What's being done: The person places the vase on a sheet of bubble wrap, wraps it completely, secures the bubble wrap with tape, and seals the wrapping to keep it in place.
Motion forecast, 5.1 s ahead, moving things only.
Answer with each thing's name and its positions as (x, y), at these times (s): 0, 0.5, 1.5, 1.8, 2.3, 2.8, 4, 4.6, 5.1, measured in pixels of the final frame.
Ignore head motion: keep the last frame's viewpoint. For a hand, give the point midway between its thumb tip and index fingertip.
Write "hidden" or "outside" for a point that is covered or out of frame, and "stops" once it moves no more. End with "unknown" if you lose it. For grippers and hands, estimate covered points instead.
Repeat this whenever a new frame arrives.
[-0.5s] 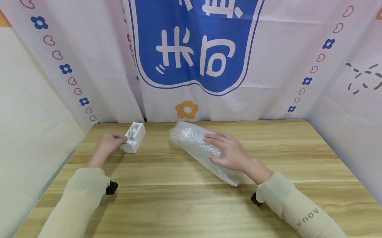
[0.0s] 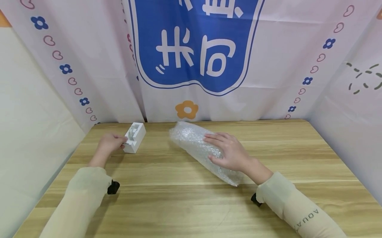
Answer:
left hand: (121, 141) (120, 141) (118, 143) (117, 144) (116, 145) (121, 146) (123, 146) (119, 145) (122, 151)

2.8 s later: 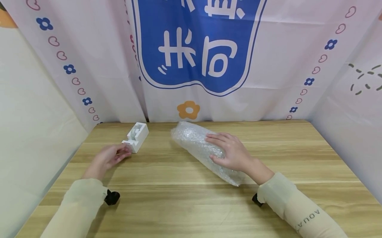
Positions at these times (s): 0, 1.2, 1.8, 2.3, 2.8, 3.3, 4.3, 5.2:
piece of clear tape: hidden hidden hidden hidden hidden (132, 142) (174, 146) (208, 147)
left hand: (123, 146) (125, 146) (121, 145) (124, 150) (124, 144) (129, 142) (164, 146) (200, 146)

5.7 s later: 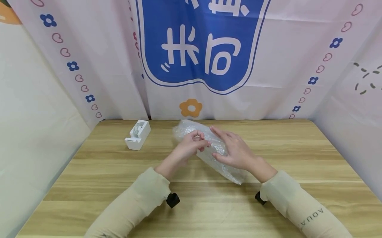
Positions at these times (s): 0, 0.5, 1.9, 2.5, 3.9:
piece of clear tape: (211, 145) (215, 144) (212, 149) (210, 149) (192, 150)
left hand: (202, 141) (206, 141) (202, 147) (202, 149) (185, 150)
right hand: (207, 141) (209, 139) (208, 150) (209, 150) (210, 145)

